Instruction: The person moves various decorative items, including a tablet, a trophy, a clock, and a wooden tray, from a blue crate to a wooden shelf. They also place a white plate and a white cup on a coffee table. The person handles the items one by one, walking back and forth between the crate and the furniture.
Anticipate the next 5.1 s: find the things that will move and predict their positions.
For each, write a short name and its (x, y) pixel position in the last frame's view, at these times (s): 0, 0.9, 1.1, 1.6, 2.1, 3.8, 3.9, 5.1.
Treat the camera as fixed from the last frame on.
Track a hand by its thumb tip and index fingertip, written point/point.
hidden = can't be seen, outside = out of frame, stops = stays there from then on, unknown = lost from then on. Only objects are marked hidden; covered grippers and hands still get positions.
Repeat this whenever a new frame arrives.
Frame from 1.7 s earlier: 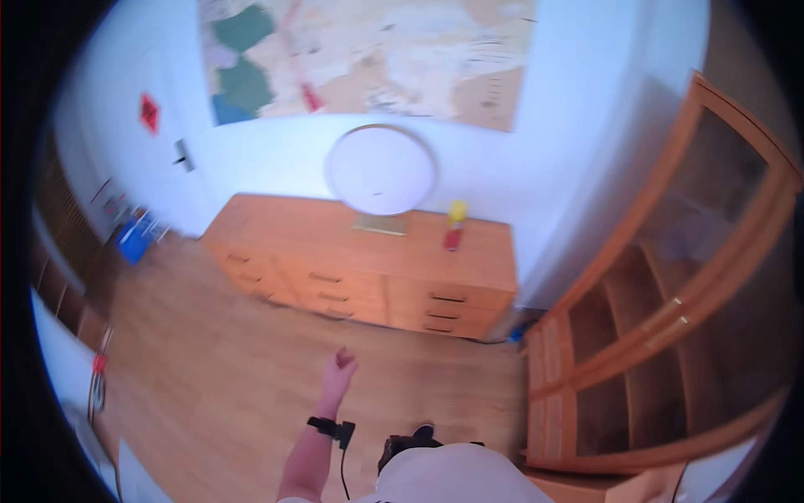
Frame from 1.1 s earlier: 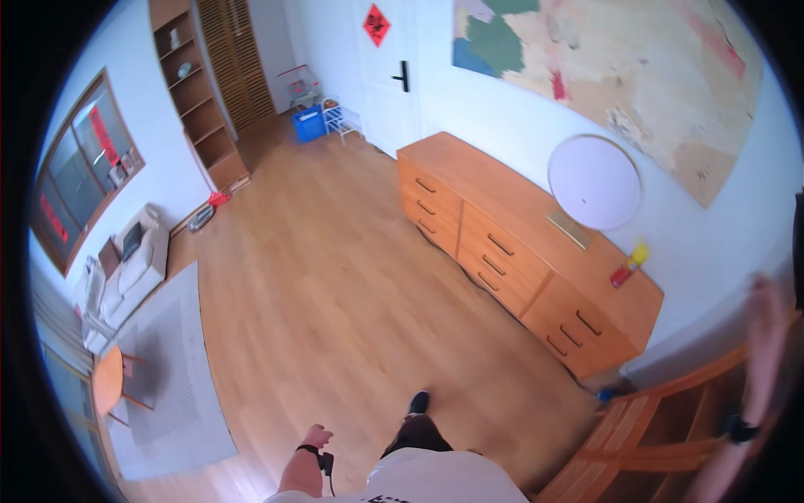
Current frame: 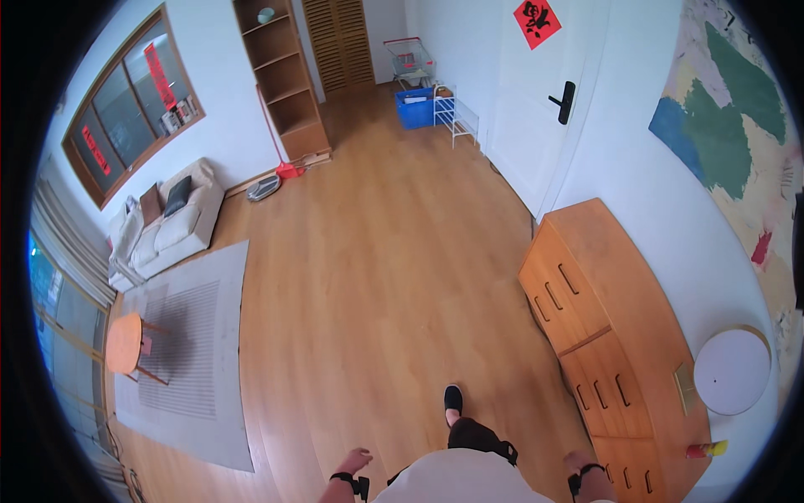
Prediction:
left hand: (372, 455)/(368, 451) (395, 316)/(393, 320) (406, 220)/(403, 220) (375, 211)/(372, 215) (382, 185)/(382, 191) (405, 99)/(404, 100) (406, 99)/(406, 100) (409, 86)/(412, 85)
right hand: (563, 465)/(562, 461) (540, 288)/(538, 289) (533, 303)/(531, 306) (514, 223)/(514, 223) (483, 162)/(480, 164) (422, 113)/(423, 118) (420, 111)/(421, 116) (392, 120)/(394, 125)

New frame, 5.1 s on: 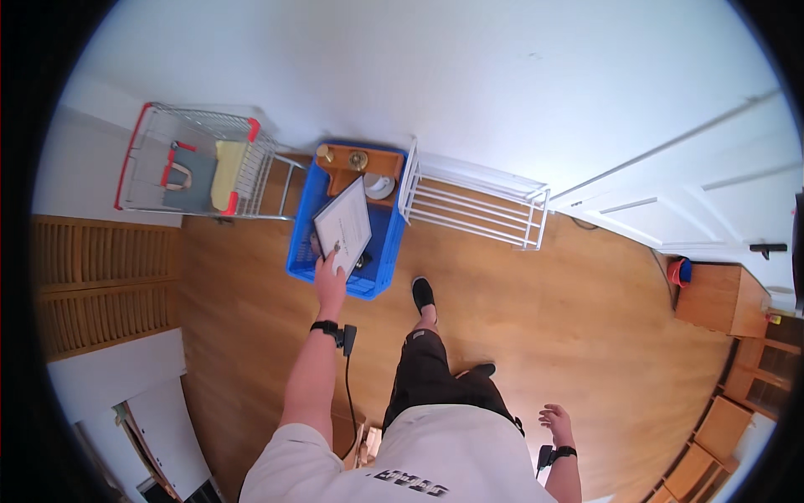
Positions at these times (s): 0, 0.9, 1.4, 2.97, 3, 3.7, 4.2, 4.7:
framed white certificate: (343, 226) (624, 443) (643, 450) outside outside outside outside outside
left hand: (338, 268)/(332, 251) (625, 422)/(625, 429) (660, 425)/(663, 430) (614, 494)/(613, 494) (609, 500)/(608, 500) outside outside outside
right hand: (547, 413)/(545, 406) (574, 468)/(583, 462) (609, 465)/(606, 462) outside outside outside (426, 491)/(415, 485) (500, 479)/(496, 475)

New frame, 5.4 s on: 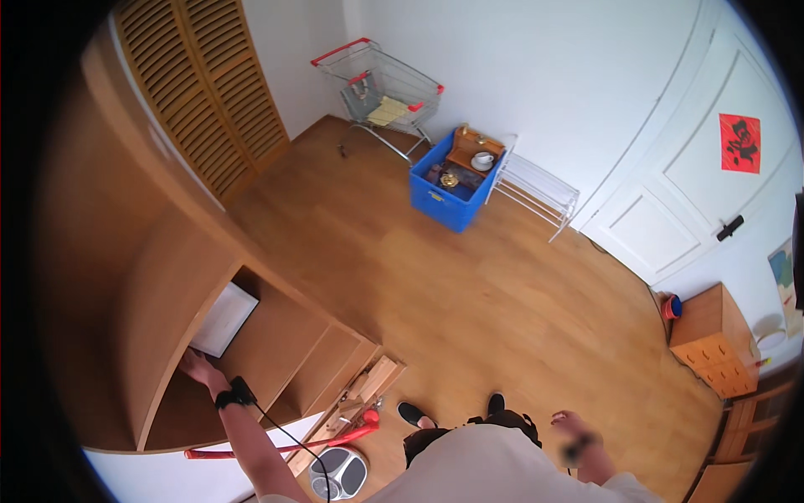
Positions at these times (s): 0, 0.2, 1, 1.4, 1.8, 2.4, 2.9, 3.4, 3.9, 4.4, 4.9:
gold trophy with black base: (448, 180) (448, 180) (448, 180) (448, 180) (448, 180) (448, 180) (448, 180) (448, 180) (448, 189) (464, 161) (463, 161)
left hand: (185, 347)/(180, 346) (232, 375)/(221, 370) (403, 395)/(401, 401) (427, 288)/(422, 292) (436, 245)/(434, 245) (439, 281)/(437, 284) (474, 235)/(465, 243) (480, 247)/(467, 257) (483, 241)/(475, 253) (504, 266)/(504, 273) (529, 306)/(527, 311)
right hand: (554, 420)/(552, 417) (560, 402)/(557, 399) (557, 383)/(555, 379) (565, 344)/(562, 344) (561, 288)/(558, 288) (527, 205)/(524, 206) (483, 193)/(476, 183) (458, 196)/(448, 181) (456, 193)/(454, 187) (469, 154)/(470, 151) (473, 151)/(472, 149)

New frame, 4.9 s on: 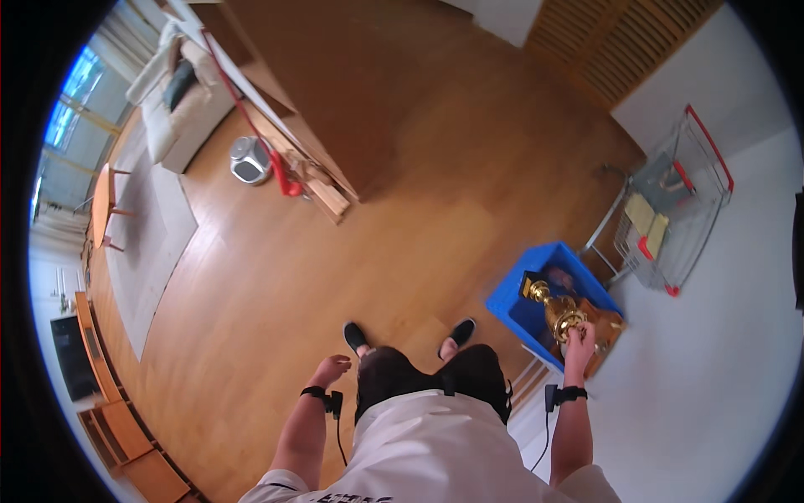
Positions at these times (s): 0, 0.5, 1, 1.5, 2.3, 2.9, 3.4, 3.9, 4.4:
gold trophy with black base: (557, 311) (367, 287) (245, 246) (241, 188) (271, 112) (293, 113) (311, 122) stops
left hand: (349, 363)/(349, 361) (276, 337)/(277, 329) (258, 269)/(253, 252) (249, 213)/(249, 199) (278, 123)/(277, 120) (296, 96)/(296, 98) (310, 107)/(312, 107) (311, 103)/(311, 100) (288, 138)/(289, 126)
right hand: (573, 329)/(577, 327) (399, 272)/(401, 275) (262, 247)/(273, 235) (242, 206)/(254, 192) (285, 323)/(295, 327) (240, 349)/(246, 351) (233, 333)/(238, 336) (230, 343)/(234, 346) (270, 388)/(270, 387)

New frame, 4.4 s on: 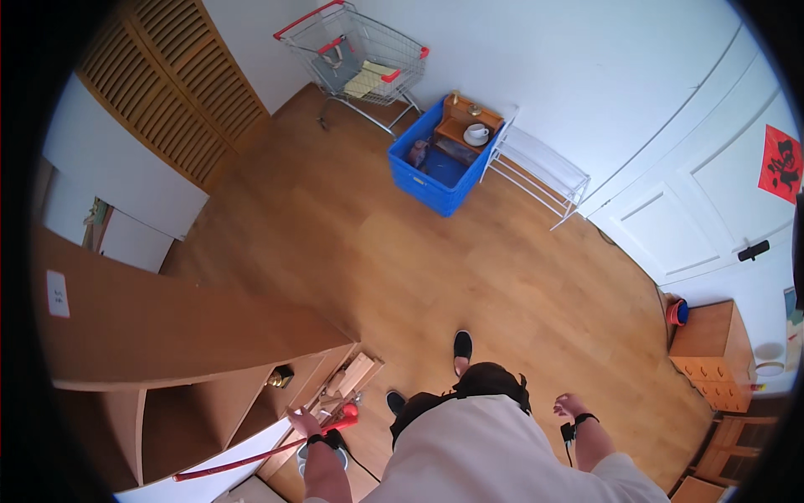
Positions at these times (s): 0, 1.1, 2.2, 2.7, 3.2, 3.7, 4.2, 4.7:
ornate gray-brown clock: (418, 152) (418, 152) (418, 152) (418, 152) (418, 152) (426, 160) (445, 133) (449, 158)
left hand: (298, 405)/(286, 405) (374, 291)/(372, 288) (444, 220)/(429, 231) (456, 228)/(433, 227) (452, 229)/(426, 226) (456, 230)/(432, 228) (461, 230)/(440, 233) (502, 310)/(495, 319)
right hand: (555, 402)/(553, 402) (560, 323)/(558, 321) (493, 150)/(491, 149) (465, 157)/(461, 155) (442, 152)/(437, 146) (450, 168)/(454, 168) (477, 148)/(483, 151) (479, 157)/(482, 156)

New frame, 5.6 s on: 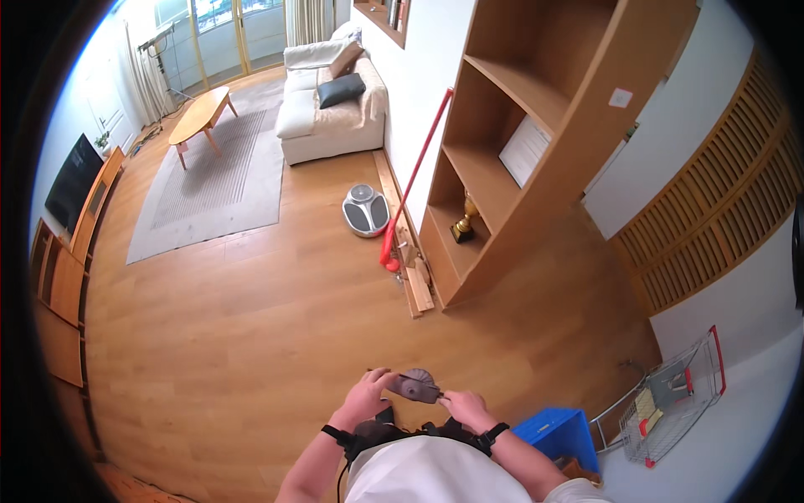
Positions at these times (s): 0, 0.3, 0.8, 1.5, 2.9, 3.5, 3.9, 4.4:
ornate gray-brown clock: (413, 385) (387, 367) (406, 254) (478, 35) (572, 68) (578, 60) hidden hidden
left hand: (391, 400)/(397, 375) (374, 380)/(374, 362) (375, 271)/(376, 245) (443, 20)/(454, 3) (567, 37)/(573, 26) (559, 250)/(570, 250) (480, 295)/(478, 292) (559, 400)/(560, 404)
right hand: (441, 400)/(447, 401) (419, 376)/(427, 373) (447, 289)/(448, 264) (507, 113)/(532, 97) (455, 351)/(471, 352) (424, 425)/(433, 425) (375, 443)/(374, 441) (444, 470)/(445, 469)

